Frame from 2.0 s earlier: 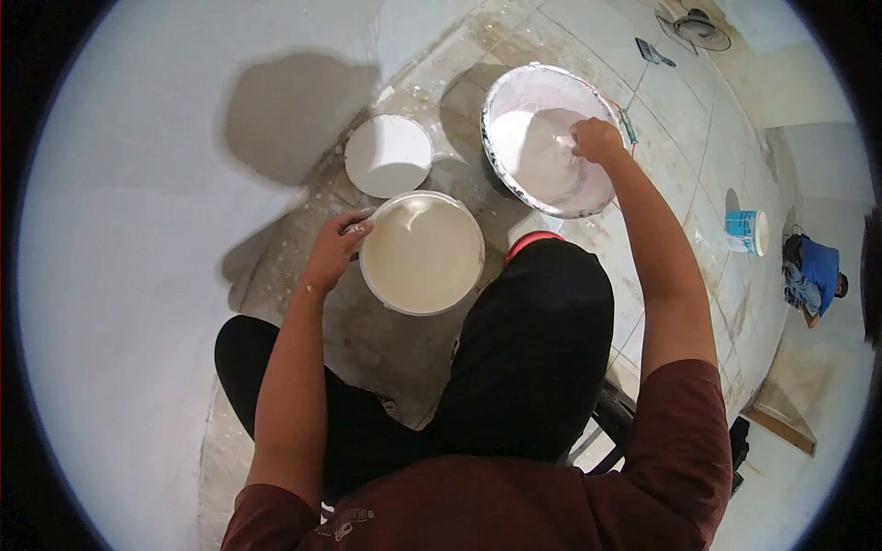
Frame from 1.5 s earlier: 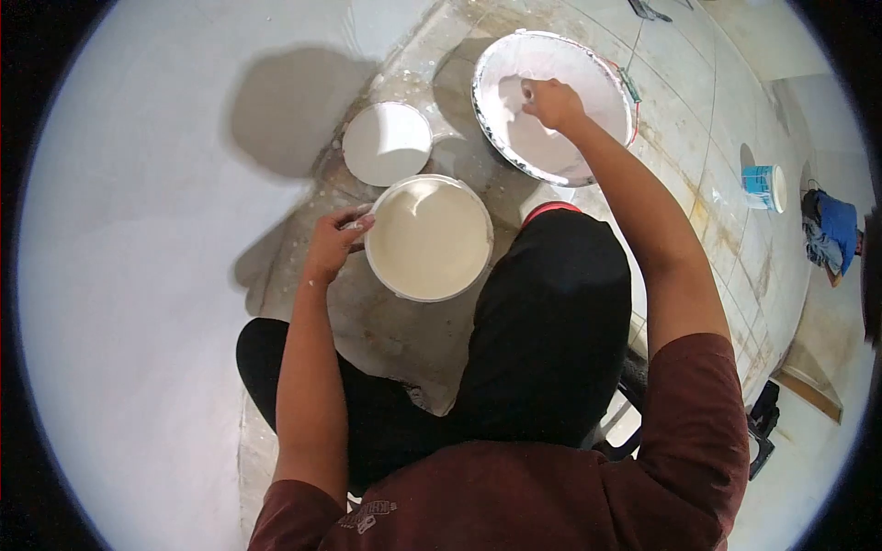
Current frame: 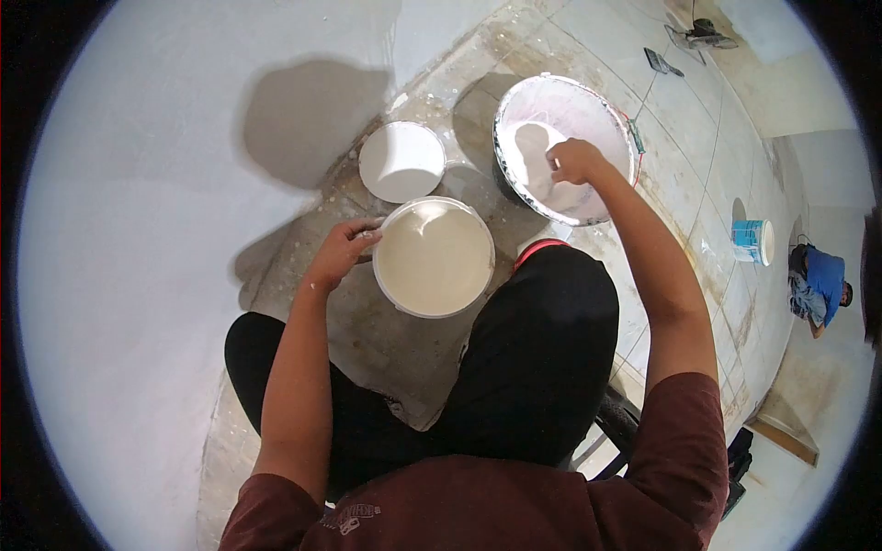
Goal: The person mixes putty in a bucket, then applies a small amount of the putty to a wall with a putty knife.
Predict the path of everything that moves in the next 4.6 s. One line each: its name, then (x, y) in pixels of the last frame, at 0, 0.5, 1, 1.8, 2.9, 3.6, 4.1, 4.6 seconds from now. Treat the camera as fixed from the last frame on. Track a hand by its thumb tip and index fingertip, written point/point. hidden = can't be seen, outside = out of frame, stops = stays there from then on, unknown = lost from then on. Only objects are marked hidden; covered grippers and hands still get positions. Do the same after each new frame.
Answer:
paint brush coated in white: (553, 169) (555, 123) (534, 150) (543, 160) (542, 123) (524, 132) (571, 155) (544, 124)
right hand: (558, 179)/(559, 169) (567, 135)/(570, 125) (538, 166)/(542, 155) (546, 175)/(550, 164) (553, 136)/(555, 123) (534, 149)/(535, 135) (582, 172)/(585, 160) (557, 133)/(561, 126)

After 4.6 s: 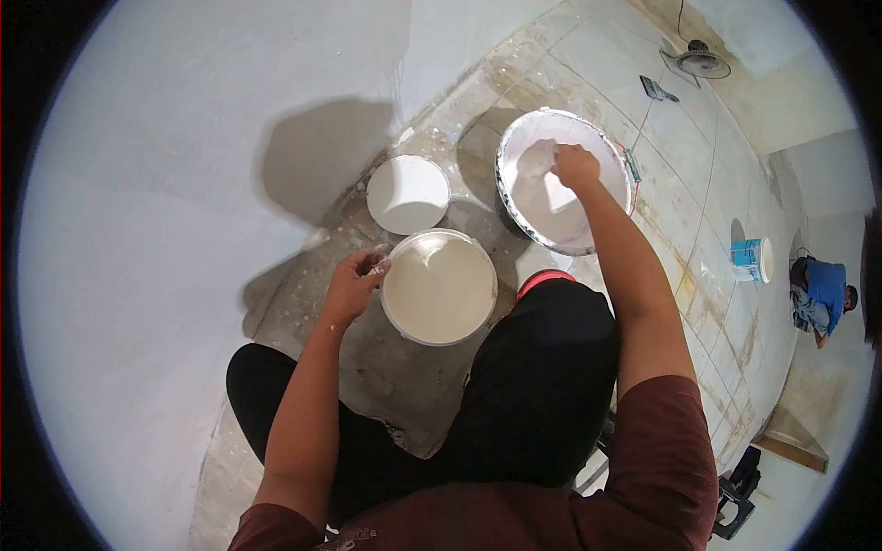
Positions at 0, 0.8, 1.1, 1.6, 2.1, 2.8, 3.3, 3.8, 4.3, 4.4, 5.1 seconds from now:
paint brush coated in white: (544, 157) (537, 159) (568, 187) (539, 160) (544, 198) (568, 189) (544, 158) (539, 185) (568, 189) (554, 210) (562, 211)
right hand: (556, 166)/(560, 159) (547, 170)/(551, 160) (575, 201)/(581, 190) (544, 174)/(548, 163) (550, 207)/(552, 197) (578, 204)/(582, 196) (555, 168)/(555, 156) (539, 199)/(541, 190) (573, 200)/(581, 192) (559, 208)/(561, 200) (565, 205)/(570, 196)

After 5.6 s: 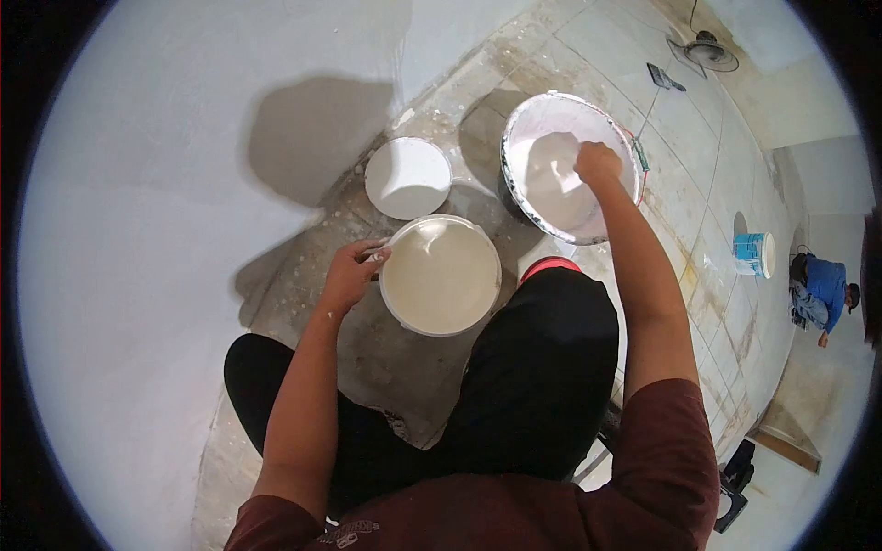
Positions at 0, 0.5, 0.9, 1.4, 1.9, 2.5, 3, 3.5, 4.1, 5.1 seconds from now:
paint brush coated in white: (569, 156) (539, 150) (567, 185) (562, 150) (538, 158) (559, 187) (575, 170) (546, 146) (542, 166) (550, 147)
right hand: (579, 160)/(586, 156) (542, 163)/(548, 155) (572, 186)/(577, 178) (575, 156)/(577, 153) (541, 172)/(546, 163) (557, 199)/(561, 190) (584, 172)/(590, 170) (556, 155)/(558, 149) (541, 177)/(546, 168) (561, 158)/(563, 150)

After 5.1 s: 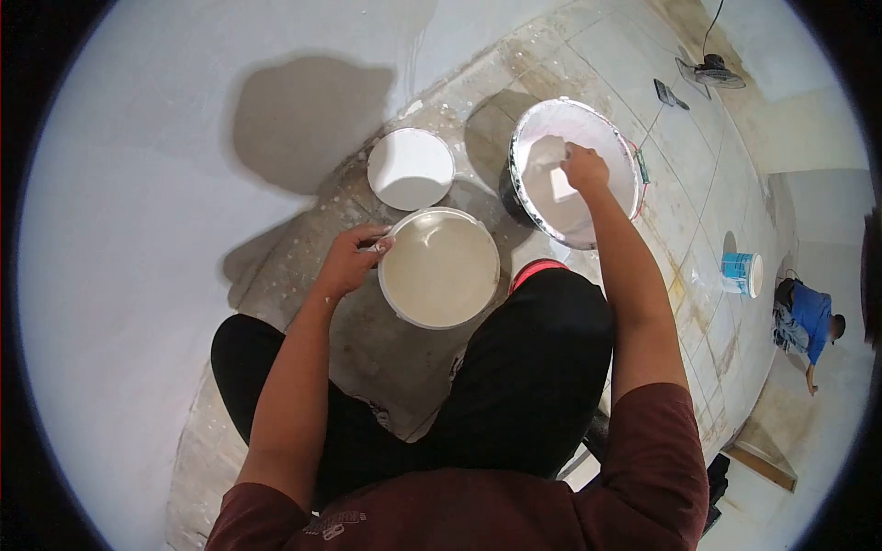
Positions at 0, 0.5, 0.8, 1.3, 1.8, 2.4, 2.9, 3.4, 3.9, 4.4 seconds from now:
paint brush coated in white: (555, 152) (547, 174) (556, 153) (544, 158) (563, 201) (569, 180) (565, 160) (556, 169) (644, 178) (612, 223)
right hand: (565, 163)/(567, 156) (544, 185)/(547, 179) (568, 164)/(571, 159) (541, 170)/(547, 164) (569, 203)/(572, 193) (573, 191)/(580, 186) (577, 168)/(582, 164) (566, 178)/(572, 171) (666, 215)/(670, 205) (620, 255)/(626, 246)

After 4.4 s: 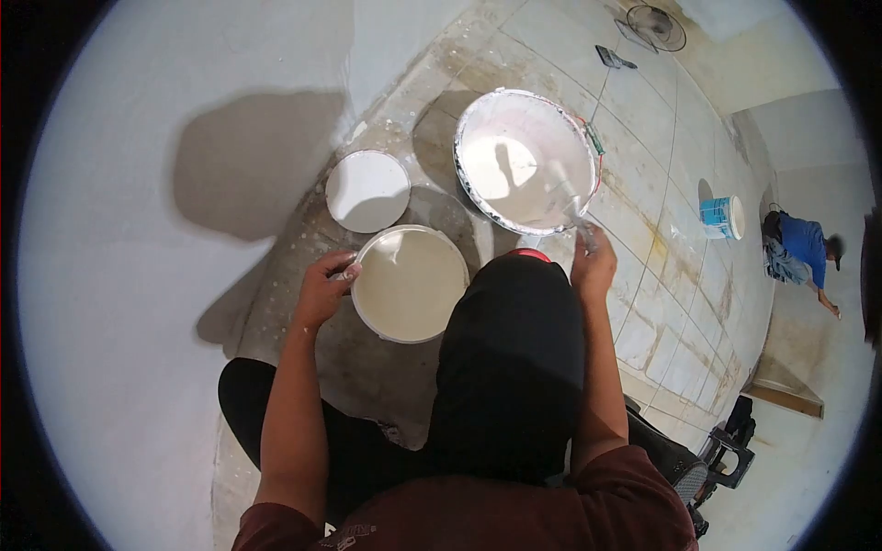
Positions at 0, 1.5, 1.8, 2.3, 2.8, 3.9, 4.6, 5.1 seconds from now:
paint brush coated in white: (569, 204) outside (383, 28) outside hidden hidden outside (398, 45)
right hand: (583, 233)/(588, 223) outside (416, 45)/(421, 46) outside outside unknown

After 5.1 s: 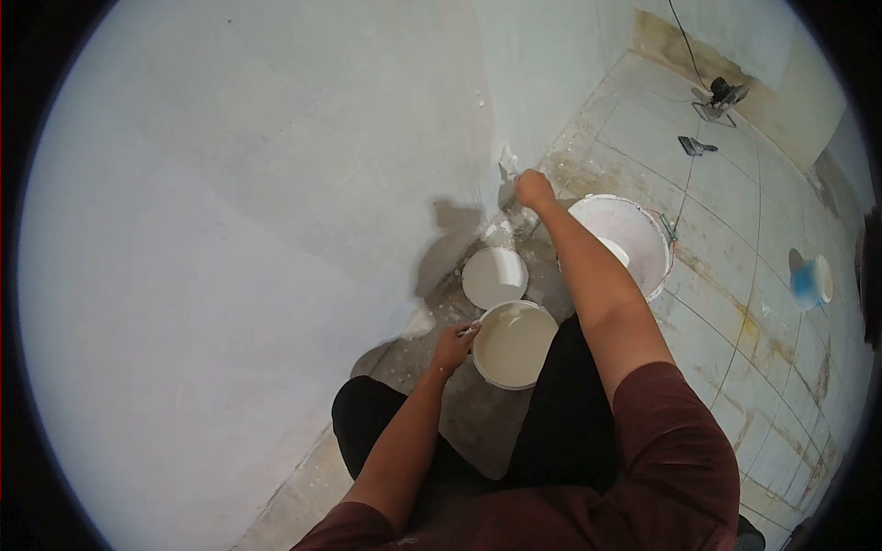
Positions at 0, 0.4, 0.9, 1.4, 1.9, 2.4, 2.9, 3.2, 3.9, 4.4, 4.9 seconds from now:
paint brush coated in white: (510, 165) (456, 203) (464, 195) (500, 178) (461, 196) (513, 186) (519, 100) (508, 184) (442, 256) (515, 187) (453, 255)
right hand: (515, 177)/(524, 186) (460, 231)/(474, 230) (496, 194)/(504, 188) (509, 190)/(518, 193) (483, 205)/(496, 199) (526, 190)/(539, 192) (544, 117)/(543, 136) (521, 190)/(532, 194) (461, 265)/(463, 264) (529, 196)/(531, 195) (474, 255)/(475, 253)

